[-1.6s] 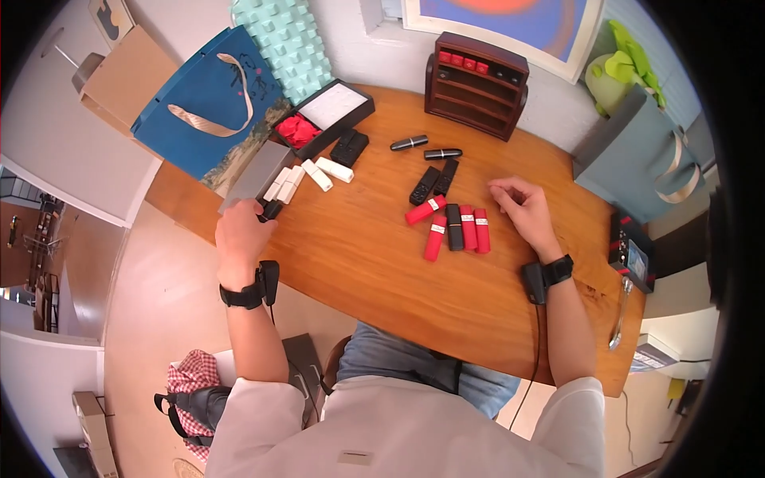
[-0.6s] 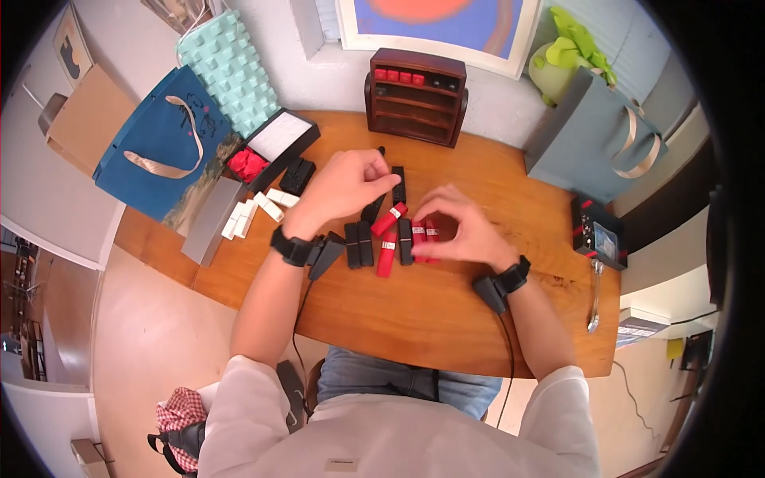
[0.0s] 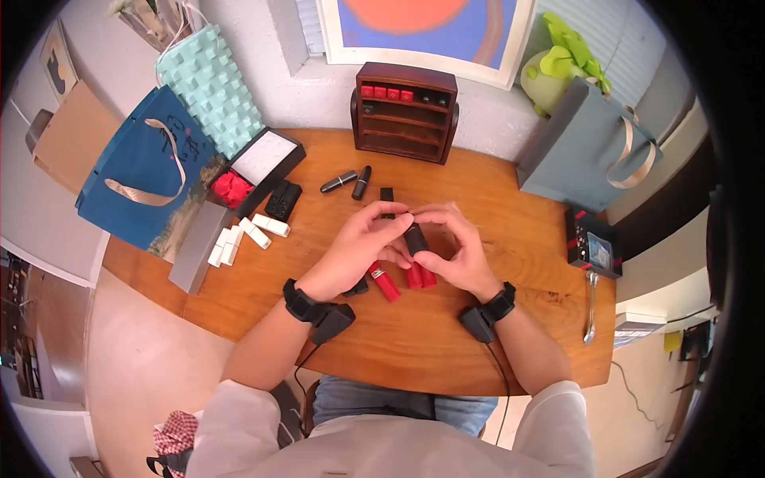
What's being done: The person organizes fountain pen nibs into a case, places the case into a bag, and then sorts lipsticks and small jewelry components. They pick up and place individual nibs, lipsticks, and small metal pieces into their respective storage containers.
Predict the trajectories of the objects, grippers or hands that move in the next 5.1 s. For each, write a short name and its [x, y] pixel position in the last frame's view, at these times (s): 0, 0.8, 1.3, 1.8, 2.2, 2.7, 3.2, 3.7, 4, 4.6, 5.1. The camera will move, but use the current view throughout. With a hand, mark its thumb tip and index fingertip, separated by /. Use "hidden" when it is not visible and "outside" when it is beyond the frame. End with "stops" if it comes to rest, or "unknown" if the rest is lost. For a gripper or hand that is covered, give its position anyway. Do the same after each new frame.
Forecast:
black square lipstick: [415, 239] [420, 213] [423, 216] [423, 221] [403, 224] [394, 123] [381, 112] stops
black square lipstick: [360, 286] [360, 286] [360, 286] [360, 286] [360, 286] [360, 286] [360, 286] [359, 278] [359, 264] [428, 222] [426, 227]
left hand: [407, 216]/[411, 212] [409, 220]/[412, 213] [401, 212]/[394, 222] [415, 228]/[415, 221] [412, 227]/[395, 226] [387, 202]/[382, 203] [375, 196]/[372, 198] [354, 181]/[351, 186] [364, 184]/[366, 186] [407, 212]/[413, 209] [397, 206]/[402, 210]
right hand: [413, 261]/[419, 221] [428, 228]/[428, 212] [442, 227]/[441, 215] [433, 235]/[434, 222] [414, 241]/[404, 209] [385, 125]/[382, 110] [384, 115]/[383, 110] [367, 298]/[351, 270] [371, 285]/[361, 265] [422, 238]/[426, 211] [427, 242]/[430, 222]

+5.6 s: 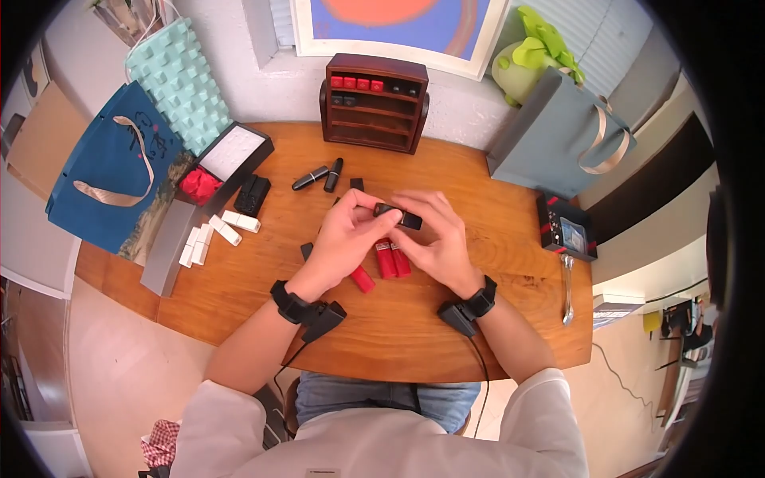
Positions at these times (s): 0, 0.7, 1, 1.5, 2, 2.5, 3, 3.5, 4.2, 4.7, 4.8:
black square lipstick: [399, 216] [375, 117] [365, 104] stops
black square lipstick: [308, 252] [308, 252] [308, 252] [311, 264] [314, 274] [389, 200] [396, 207] [387, 212] [393, 215] [399, 205] [400, 164]
left hand: [390, 213]/[385, 207] [346, 180]/[343, 184] [345, 178]/[342, 184] [312, 164]/[326, 178] [325, 169]/[330, 183] [377, 203]/[392, 203] [382, 206]/[395, 204] [382, 213]/[388, 204] [375, 207]/[380, 205] [377, 202]/[369, 207] [367, 196]/[365, 200]
right hand: [396, 227]/[396, 202] [369, 118]/[368, 103] [367, 109]/[367, 100] [350, 278]/[344, 260] [331, 284]/[319, 269] [397, 203]/[399, 178] [417, 201]/[405, 192] [386, 231]/[381, 200] [393, 228]/[391, 199] [391, 210]/[385, 186] [389, 177]/[383, 152]

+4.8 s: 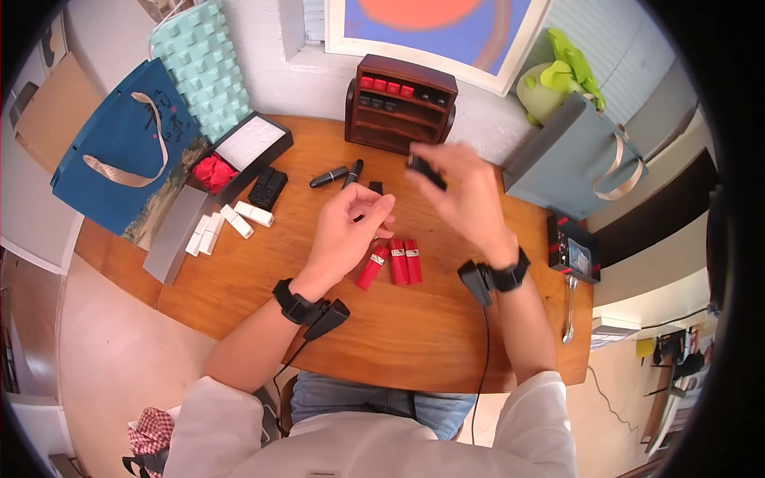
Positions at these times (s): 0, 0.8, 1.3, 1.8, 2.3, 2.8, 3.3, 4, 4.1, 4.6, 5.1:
black square lipstick: [427, 172] [403, 110] stops
black bullet-shaped lipstick with silver band: [329, 177] [329, 177] [329, 177] [329, 177] [338, 179] [408, 222] [419, 223] [417, 225] [417, 224] [420, 226] [432, 122]
left hand: [390, 201]/[386, 204] [360, 181]/[359, 189] [373, 193]/[370, 202] [329, 177]/[320, 180] [338, 184]/[339, 170] [399, 224]/[410, 214] [405, 214]/[409, 213] [401, 213]/[405, 217] [408, 220]/[413, 215] [402, 213]/[402, 222] [378, 187]/[394, 208]
right hand: [414, 184]/[411, 159] [410, 120]/[408, 104] [405, 242]/[402, 225] [399, 267]/[396, 229] [406, 251]/[404, 234] [418, 236]/[417, 209] [424, 235]/[423, 221] [422, 238]/[425, 225] [423, 237]/[425, 224] [419, 228]/[419, 212] [428, 125]/[432, 112]

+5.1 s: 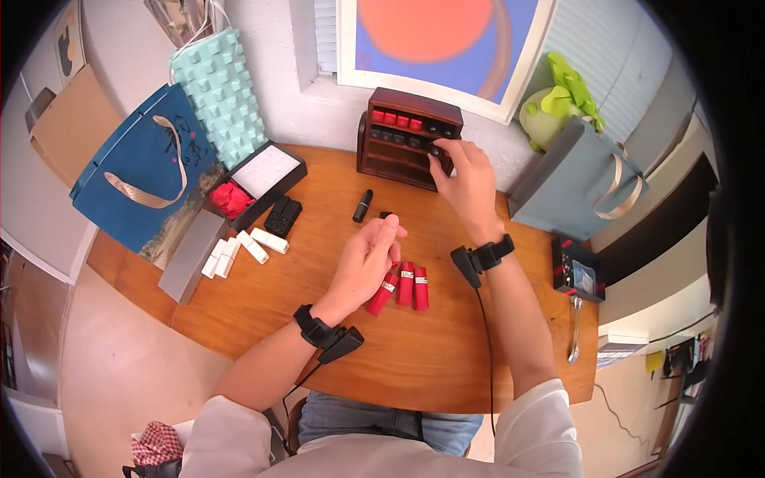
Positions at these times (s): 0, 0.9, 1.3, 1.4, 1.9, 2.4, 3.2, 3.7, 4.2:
black bullet-shaped lipstick with silver band: [362, 206] [362, 206] [365, 205] [364, 204] [415, 228] [429, 240] [428, 246] [427, 248] [411, 242]
left hand: [389, 218]/[403, 237] [384, 226]/[383, 223] [363, 213]/[349, 203] [364, 212]/[351, 208] [420, 241]/[423, 231] [418, 246]/[425, 232] [413, 240]/[419, 234] [419, 252]/[426, 237] [415, 245]/[413, 240]
right hand: [436, 157]/[439, 145] [407, 239]/[399, 222] [404, 240]/[392, 225] [403, 241]/[393, 227] [419, 265]/[425, 219] [445, 249]/[435, 236] [442, 257]/[438, 245] [441, 259]/[438, 244] [425, 247]/[422, 229]

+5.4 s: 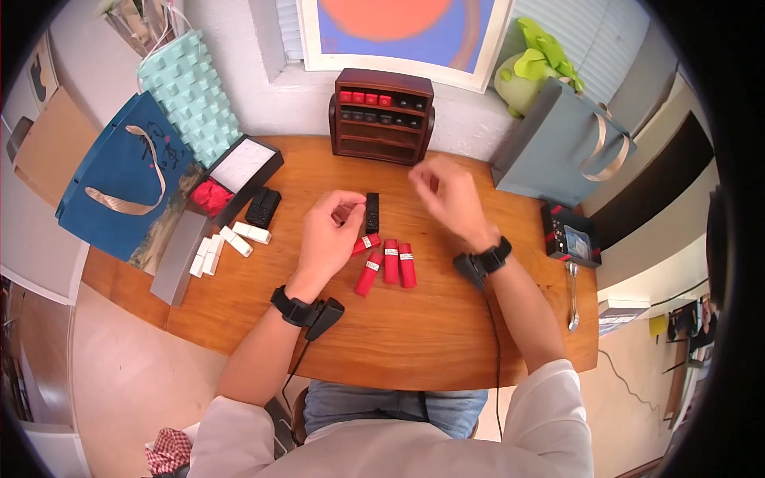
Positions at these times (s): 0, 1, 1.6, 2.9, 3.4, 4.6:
black patterned lipstick: [373, 213] [384, 209] [401, 216] stops
white lipstick: [201, 257] [201, 257] [201, 257] [201, 257] [201, 257] [333, 255]
white lipstick: [237, 241] [237, 241] [237, 241] [264, 230] [310, 232] [310, 232]
white lipstick: [252, 233] [252, 233] [252, 233] [283, 238] [369, 232] [369, 232]
left hand: [360, 207]/[361, 203] [375, 232]/[372, 224] [372, 228]/[361, 227] [301, 262]/[274, 229] [278, 247]/[266, 224] [350, 208]/[342, 198]
right hand: [418, 174]/[421, 169] [414, 225]/[398, 205] [416, 226]/[406, 222] stops

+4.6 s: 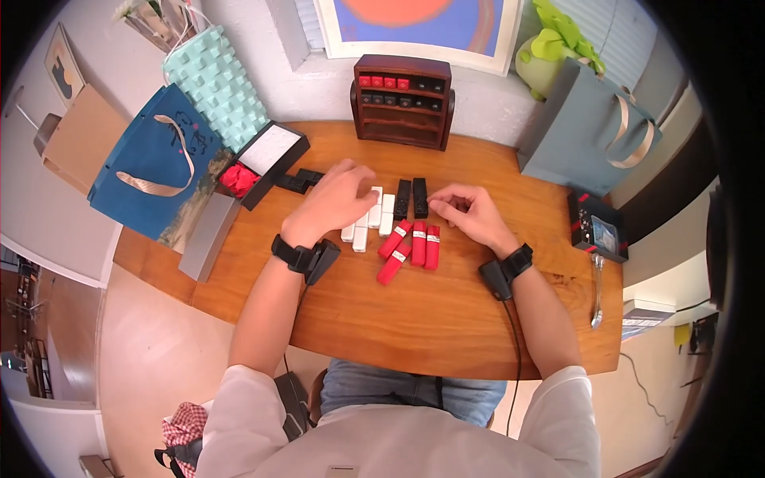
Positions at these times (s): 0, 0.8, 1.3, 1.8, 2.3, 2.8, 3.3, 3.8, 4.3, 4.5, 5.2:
white lipstick: [348, 231] hidden hidden hidden hidden hidden [377, 223] stops
white lipstick: [375, 207] [417, 200] [428, 202] [426, 194] [428, 197] [430, 202] [433, 200] [374, 121] [377, 114] stops
white lipstick: [387, 215] [387, 215] [387, 215] [387, 215] [387, 215] [387, 215] [387, 215] [387, 215] [387, 215] [387, 215] [389, 189]
left hand: [371, 189]/[364, 179] [398, 179]/[413, 184] [420, 215]/[430, 184] [413, 197]/[414, 184] [410, 194]/[418, 189] [414, 200]/[418, 194] [408, 200]/[412, 182] [369, 134]/[359, 129] [378, 118]/[359, 118] [397, 155]/[372, 155] [394, 184]/[386, 170]
right hand: [432, 205]/[430, 206] [428, 210]/[429, 170] [427, 213]/[424, 189] [435, 204]/[426, 186] [437, 209]/[430, 191] [436, 214]/[429, 193] [437, 207]/[429, 197] [464, 178]/[449, 184] [461, 180]/[448, 188] [458, 183]/[445, 192] [446, 193]/[440, 195]

